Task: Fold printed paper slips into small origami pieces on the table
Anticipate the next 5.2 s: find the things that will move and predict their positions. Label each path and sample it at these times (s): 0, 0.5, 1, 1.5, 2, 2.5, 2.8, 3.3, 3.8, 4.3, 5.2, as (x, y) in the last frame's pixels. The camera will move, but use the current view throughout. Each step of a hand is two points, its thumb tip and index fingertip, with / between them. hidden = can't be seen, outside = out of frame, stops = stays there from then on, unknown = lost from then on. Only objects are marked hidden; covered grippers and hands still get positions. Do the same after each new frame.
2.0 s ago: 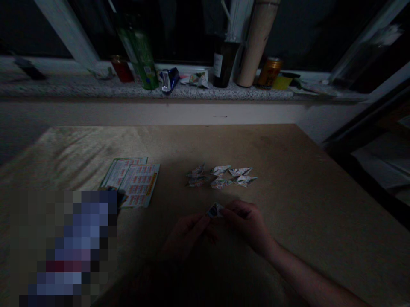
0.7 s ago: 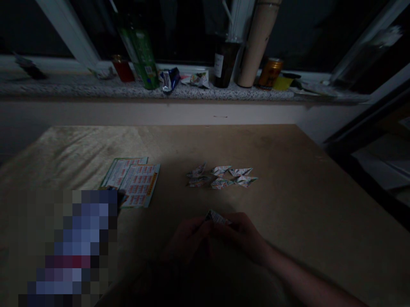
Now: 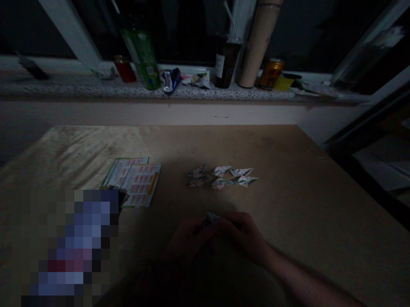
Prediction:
folded printed paper boat: (213, 220) (216, 216) (220, 219) (229, 220) (224, 228) (226, 215) (222, 216) (223, 214) (223, 211) (220, 216) (216, 212)
left hand: (217, 225)/(216, 239) (215, 218)/(215, 236) (218, 225)/(216, 242) (219, 228)/(220, 244) (223, 232)/(221, 251) (219, 222)/(218, 244) (221, 222)/(218, 239) (219, 224)/(214, 242) (216, 219)/(219, 232) (217, 225)/(218, 209) (220, 227)/(219, 208)
right hand: (219, 220)/(225, 236) (226, 211)/(230, 229) (222, 213)/(226, 235) (219, 221)/(220, 235) (222, 212)/(225, 234) (219, 215)/(223, 233) (227, 206)/(228, 226) (227, 204)/(227, 224) (234, 201)/(239, 223) (223, 209)/(231, 224) (217, 220)/(215, 212)

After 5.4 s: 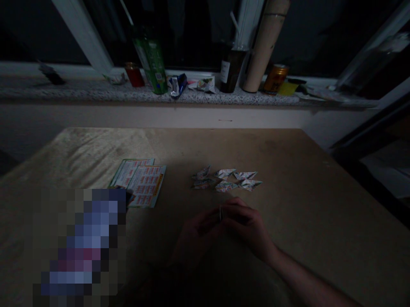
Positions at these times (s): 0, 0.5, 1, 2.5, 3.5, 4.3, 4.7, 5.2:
folded printed paper boat: (220, 214) (218, 217) (217, 219) (221, 233) (218, 230) (222, 234) (224, 221) (222, 217)
left hand: (225, 227)/(225, 210) (219, 220)/(220, 205) (216, 218)/(220, 222) (229, 239)/(228, 249) (230, 235)/(227, 251) (222, 226)/(223, 242) (215, 224)/(217, 228) (214, 217)/(213, 220)
right hand: (222, 221)/(218, 211) (223, 216)/(216, 207) (226, 219)/(217, 208) (219, 220)/(225, 242) (216, 223)/(227, 238) (220, 218)/(219, 241) (220, 224)/(222, 239) (215, 226)/(225, 240)

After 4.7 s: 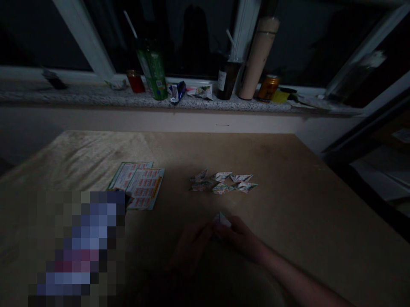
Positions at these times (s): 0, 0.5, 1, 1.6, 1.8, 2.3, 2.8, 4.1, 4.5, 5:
folded printed paper boat: (221, 222) (219, 218) (219, 222) (215, 228) (216, 231) (215, 224) (214, 228) (219, 222) (217, 224) (214, 221)
left hand: (212, 225)/(215, 230) (211, 218)/(211, 221) (216, 222)/(216, 234) (224, 234)/(220, 254) (223, 236)/(222, 247) (211, 219)/(213, 208) (210, 219)/(214, 220) (207, 220)/(213, 220) (222, 237)/(208, 226) (214, 226)/(198, 226)
right hand: (217, 224)/(219, 239) (212, 226)/(222, 241) (219, 217)/(226, 235) (219, 220)/(223, 232) (218, 220)/(223, 233) (216, 219)/(218, 228) (214, 223)/(212, 231) (225, 214)/(225, 224) (226, 215)/(228, 226) (230, 216)/(232, 227)

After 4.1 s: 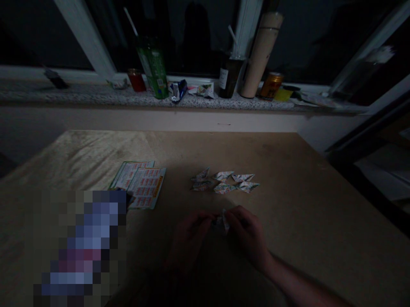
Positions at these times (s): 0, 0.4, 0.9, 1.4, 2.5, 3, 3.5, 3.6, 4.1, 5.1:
folded printed paper boat: (220, 222) (218, 223) (216, 221) (217, 225) (216, 229) (218, 233) (220, 232) (220, 234) (220, 233) (220, 224)
left hand: (209, 220)/(214, 220) (223, 237)/(210, 226) (216, 226)/(199, 226) (219, 228)/(207, 208) (218, 227)/(216, 240) (210, 226)/(210, 231) unknown
right hand: (227, 214)/(226, 224) (228, 215)/(229, 226) (231, 216)/(234, 227) (222, 224)/(221, 231) (220, 224)/(218, 238) (220, 226)/(217, 241) (221, 228)/(218, 234) (220, 228)/(217, 239) (220, 229)/(218, 246) (229, 211)/(228, 231)

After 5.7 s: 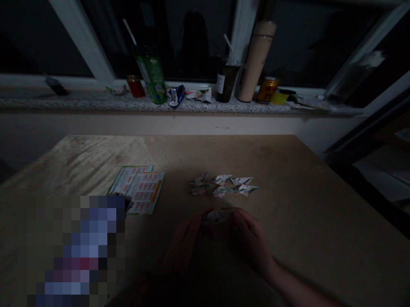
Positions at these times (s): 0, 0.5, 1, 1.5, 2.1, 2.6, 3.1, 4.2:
folded printed paper boat: (216, 217) (215, 221) (208, 210) (200, 202) stops
green-edged printed paper slip: (145, 193) (145, 193) (145, 193) (145, 193) (145, 193) (145, 193) (141, 194) (151, 204)
left hand: (200, 215)/(211, 211) (202, 214)/(209, 213) (192, 206)/(195, 205) (186, 203)/(188, 200) (183, 201)/(183, 193) (184, 219)/(191, 215) (149, 232)/(149, 209) (166, 247)/(153, 217)
right hand: (234, 212)/(229, 228) (227, 212)/(220, 222) (225, 207)/(223, 211) (214, 199)/(216, 203) (215, 200)/(215, 199) (198, 216)/(194, 213) (161, 222)/(154, 218) (163, 232)/(157, 214)

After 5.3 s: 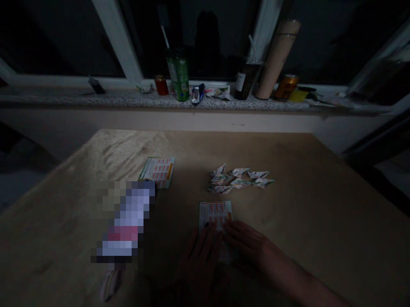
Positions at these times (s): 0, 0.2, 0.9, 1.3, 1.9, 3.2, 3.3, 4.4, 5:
green-edged printed paper slip: (217, 223) (228, 224) (238, 222) (239, 211) (237, 211) stops
left hand: (225, 271)/(225, 234) (234, 272)/(236, 237) (233, 240)/(239, 229) (250, 251)/(260, 230) (253, 256)/(246, 216) (249, 258)/(248, 218) (250, 258)/(248, 219) (242, 261)/(243, 224) (233, 254)/(241, 225)
right hand: (239, 262)/(221, 236) (251, 264)/(234, 236) (257, 256)/(245, 215) (252, 222)/(242, 216) (253, 218)/(245, 209) (241, 208)/(243, 204) (241, 208)/(243, 204) (251, 266)/(246, 224) (238, 269)/(239, 228)

